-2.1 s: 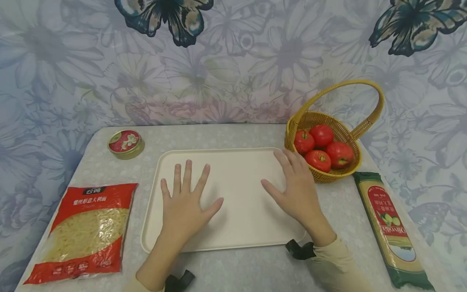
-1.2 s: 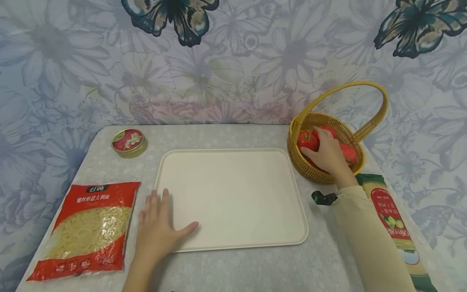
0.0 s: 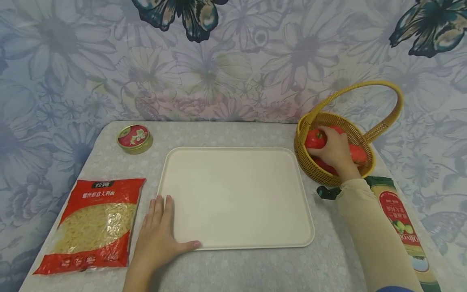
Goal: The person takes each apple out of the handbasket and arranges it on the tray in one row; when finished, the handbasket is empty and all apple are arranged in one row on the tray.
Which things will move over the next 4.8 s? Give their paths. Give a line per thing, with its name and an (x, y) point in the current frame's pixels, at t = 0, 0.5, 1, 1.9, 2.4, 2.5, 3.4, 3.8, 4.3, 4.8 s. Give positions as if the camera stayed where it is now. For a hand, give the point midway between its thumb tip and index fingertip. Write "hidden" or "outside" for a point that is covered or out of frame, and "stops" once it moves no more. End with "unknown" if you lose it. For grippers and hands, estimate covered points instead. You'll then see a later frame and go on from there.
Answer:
red apple: (317, 140) (329, 137) (328, 146) (225, 154) (191, 162) (189, 162) (178, 168) stops
right hand: (306, 138) (320, 132) (315, 142) (215, 153) (182, 161) (180, 161) (168, 168) (172, 166) (229, 154) (311, 148)

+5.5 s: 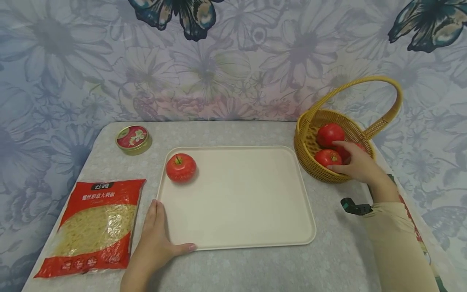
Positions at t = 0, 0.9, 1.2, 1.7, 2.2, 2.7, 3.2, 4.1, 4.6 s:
red apple: (329, 160) (326, 157) (325, 156) (328, 151) (314, 149) (251, 160) (222, 167) (216, 168) (218, 168)
right hand: (323, 155) (315, 155) (312, 154) (317, 147) (300, 147) (239, 160) (211, 167) (205, 167) (213, 164)

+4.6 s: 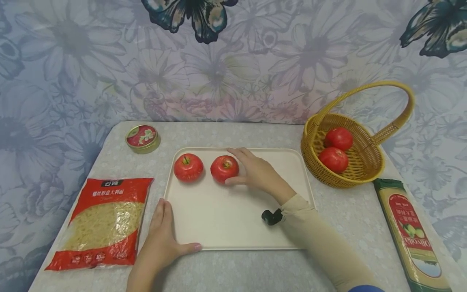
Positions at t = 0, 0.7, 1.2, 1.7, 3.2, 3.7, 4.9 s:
red apple: (333, 160) (333, 160) (334, 160) (332, 160) (344, 148) (303, 159) (261, 165)
right hand: (220, 165) (307, 147) (325, 156) (321, 159) (333, 147) (294, 156) (254, 164)

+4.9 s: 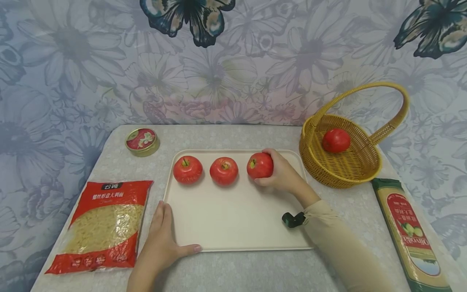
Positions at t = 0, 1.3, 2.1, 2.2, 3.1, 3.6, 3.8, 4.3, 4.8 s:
red apple: (336, 140) (336, 140) (336, 140) (336, 140) (336, 141) (335, 141) (334, 141) (329, 143) (327, 145)
right hand: (253, 165) (250, 169) (270, 166) (277, 165) (335, 128) (341, 129) (337, 135) (324, 142) (320, 146)

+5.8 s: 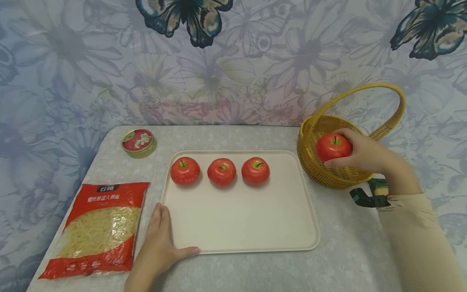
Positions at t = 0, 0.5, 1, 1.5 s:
red apple: (333, 149) (307, 171) (290, 174) (288, 173)
right hand: (321, 149) (297, 172) (283, 174) (280, 170)

